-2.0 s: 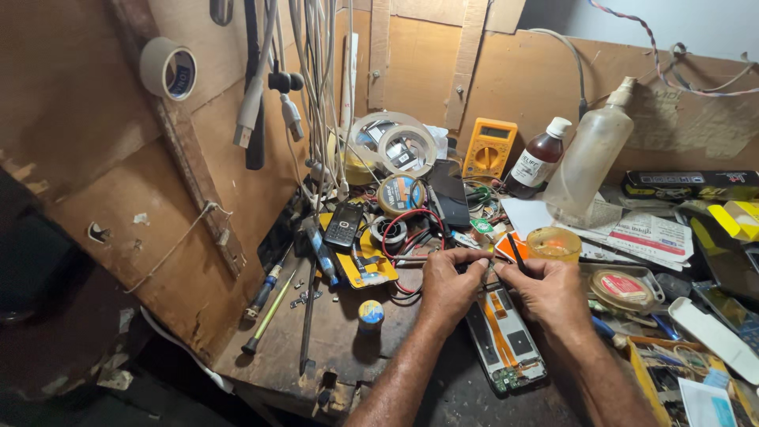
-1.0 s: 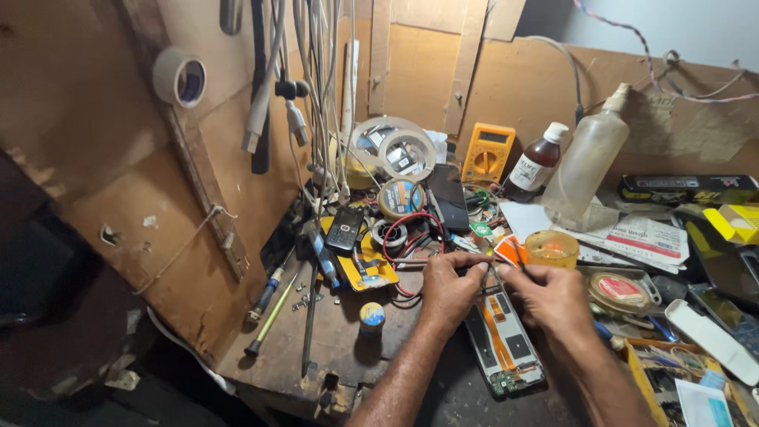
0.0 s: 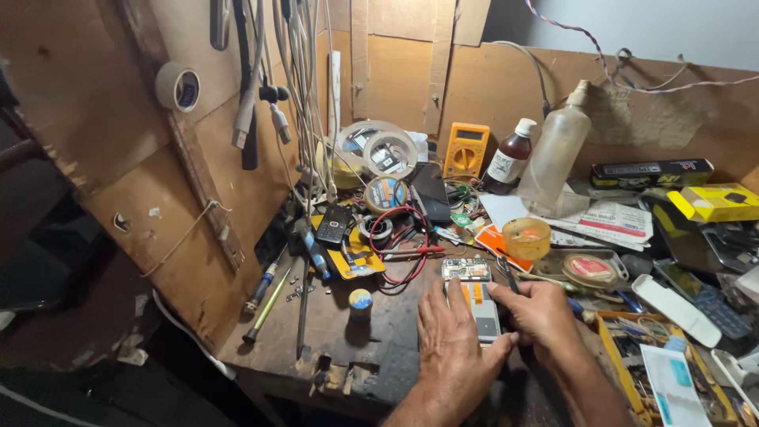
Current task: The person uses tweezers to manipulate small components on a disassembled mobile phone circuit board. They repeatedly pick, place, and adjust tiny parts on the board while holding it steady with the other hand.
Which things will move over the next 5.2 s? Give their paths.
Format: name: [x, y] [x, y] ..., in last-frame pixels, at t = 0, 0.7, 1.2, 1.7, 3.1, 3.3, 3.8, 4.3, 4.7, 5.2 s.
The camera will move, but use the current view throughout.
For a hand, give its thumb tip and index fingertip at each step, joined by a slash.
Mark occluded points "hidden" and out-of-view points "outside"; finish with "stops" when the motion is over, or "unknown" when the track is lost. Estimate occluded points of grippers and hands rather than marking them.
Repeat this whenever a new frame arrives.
disassembled smartphone with orange flex cable: [472, 311] [440, 287] [437, 281] stops
black tweezers: [512, 283] [549, 273] [544, 272] [546, 274] [563, 271] [534, 260] [507, 263] [527, 269] [519, 268] [502, 261]
left hand: [507, 339]/[454, 280] [476, 305]/[473, 278] [467, 291]/[467, 268] [469, 292]/[467, 268] [478, 290]/[471, 275] [476, 290]/[471, 275] [471, 289]/[470, 269] [460, 299]/[465, 241] [449, 308]/[461, 244] [448, 308]/[458, 246]
right hand: [493, 286]/[498, 304] [575, 246]/[536, 257] [517, 272]/[520, 269] [519, 271]/[520, 273] [561, 259]/[538, 271] [517, 257]/[510, 269] [485, 271]/[498, 272] [505, 272]/[512, 279] [497, 275]/[505, 277] [482, 270]/[497, 275]

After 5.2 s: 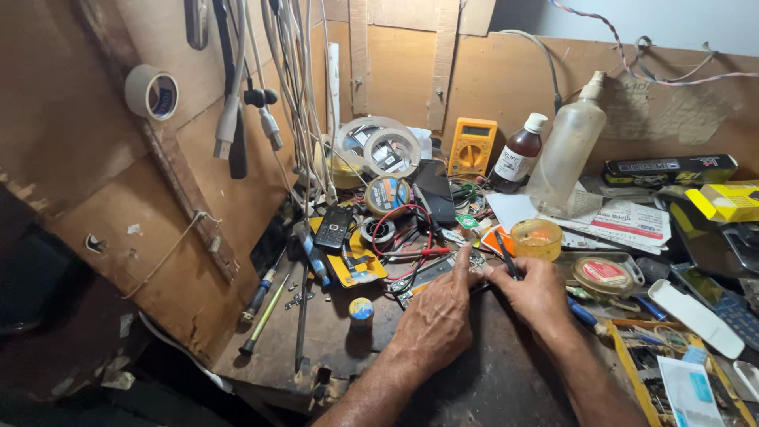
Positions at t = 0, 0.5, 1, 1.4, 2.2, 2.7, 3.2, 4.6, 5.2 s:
black tweezers: [509, 261] [513, 262] [517, 262] [519, 264] [533, 266] [533, 267] [529, 266] [517, 257] [503, 259]
left hand: [453, 311]/[463, 247] [455, 307]/[455, 240] [485, 299]/[476, 278] [493, 282]/[482, 281] [482, 275]/[470, 280] [477, 271]/[468, 274] [483, 269]/[475, 275] [458, 306]/[444, 252] [457, 304]/[442, 250]
right hand: [488, 271]/[504, 274] [497, 266]/[507, 269] [499, 268]/[510, 277] [500, 270]/[511, 276] [515, 269]/[524, 269] [515, 270]/[525, 271] [510, 272]/[518, 276] [501, 268]/[517, 268] [491, 268]/[502, 293]

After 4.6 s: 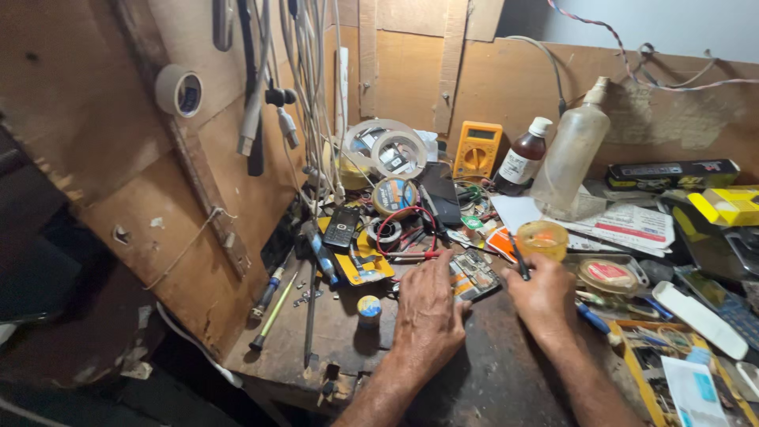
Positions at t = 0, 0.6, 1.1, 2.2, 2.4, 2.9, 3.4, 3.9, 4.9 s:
black tweezers: [521, 260] [507, 261] [507, 260] [505, 265] [504, 264] [504, 264] [503, 265] [525, 266] [518, 267]
left hand: [463, 307]/[449, 253] [462, 304]/[447, 251] [461, 305]/[448, 253] [461, 305]/[450, 256] [461, 305]/[450, 257] [461, 306]/[451, 257] [460, 317]/[481, 283] [474, 316]/[482, 284] [472, 324]/[485, 280]
right hand: [504, 270]/[521, 270] [495, 270]/[506, 294] [494, 267]/[509, 290] [489, 276]/[504, 278] [489, 278]/[502, 281] [488, 278]/[499, 281] [488, 276]/[502, 279] [501, 274]/[509, 281] [496, 282]/[504, 284]

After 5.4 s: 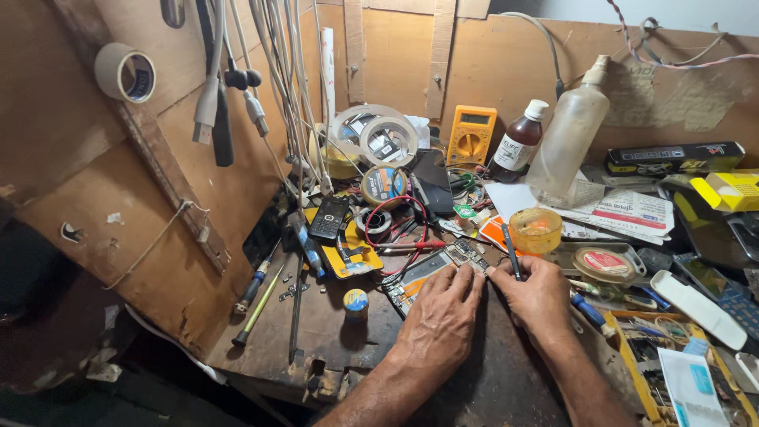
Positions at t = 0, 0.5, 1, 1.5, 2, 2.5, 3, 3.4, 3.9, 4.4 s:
black tweezers: [512, 256] [547, 276] [569, 271] [550, 279] [545, 288] [542, 288] stops
left hand: [465, 316]/[478, 270] [465, 317]/[476, 274] [446, 304]/[477, 273] [454, 303]/[478, 273] [454, 304]/[478, 272] [453, 303]/[477, 271] [453, 306]/[477, 271] [456, 304]/[477, 271] stops
right hand: [492, 270]/[502, 276] [549, 252]/[526, 266] [559, 257]/[541, 267] [521, 274]/[523, 271] [519, 281]/[518, 279] stops

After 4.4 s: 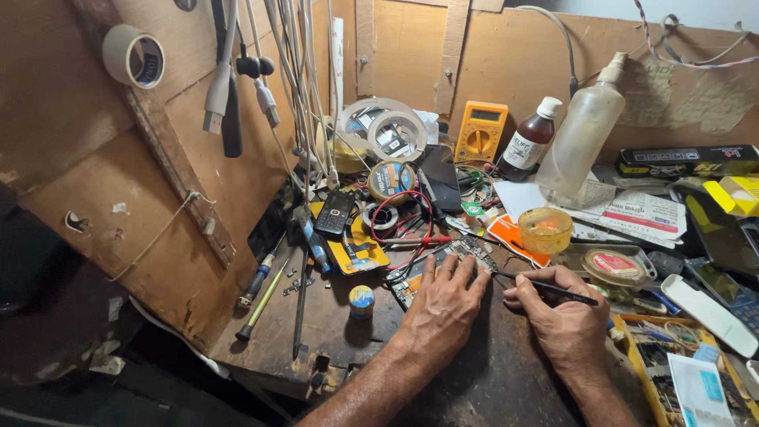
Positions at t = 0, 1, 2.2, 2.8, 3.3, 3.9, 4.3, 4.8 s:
left hand: [464, 302]/[482, 267] [463, 303]/[483, 267] [463, 303]/[482, 268] [462, 303]/[482, 268] [463, 301]/[482, 269] [461, 297]/[478, 266] [469, 290]/[440, 235] [473, 287]/[441, 234]
right hand: [520, 280]/[519, 278] [522, 279]/[521, 277] [520, 282]/[517, 280] [519, 281]/[518, 278] [520, 281]/[517, 279] [530, 274]/[533, 273] [532, 270]/[539, 267] [529, 283]/[535, 268]

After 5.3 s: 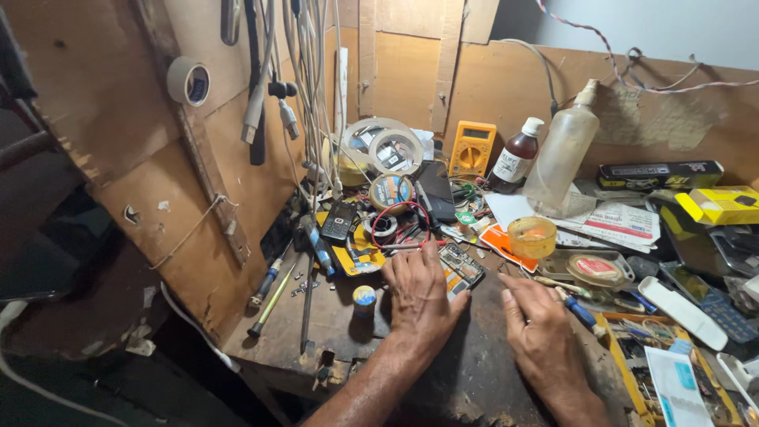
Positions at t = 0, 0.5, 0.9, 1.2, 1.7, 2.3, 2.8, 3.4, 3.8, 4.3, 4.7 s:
disassembled smartphone with orange flex cable: [435, 281] [448, 299] [470, 292] [478, 299] [484, 305] [483, 307] [483, 308] [484, 315] stops
left hand: [467, 295]/[432, 239] [464, 294]/[435, 265] [462, 273]/[445, 235] [460, 273]/[451, 244] [465, 276]/[457, 250] [465, 277]/[461, 249] [465, 278]/[461, 251] [473, 272]/[459, 263] stops
right hand: [505, 295]/[503, 275] [525, 295]/[529, 278] [532, 299]/[539, 292] [535, 300]/[542, 296] [495, 259]/[498, 264] [496, 262]/[496, 267] [496, 264]/[496, 268] [489, 268]/[487, 272] stops

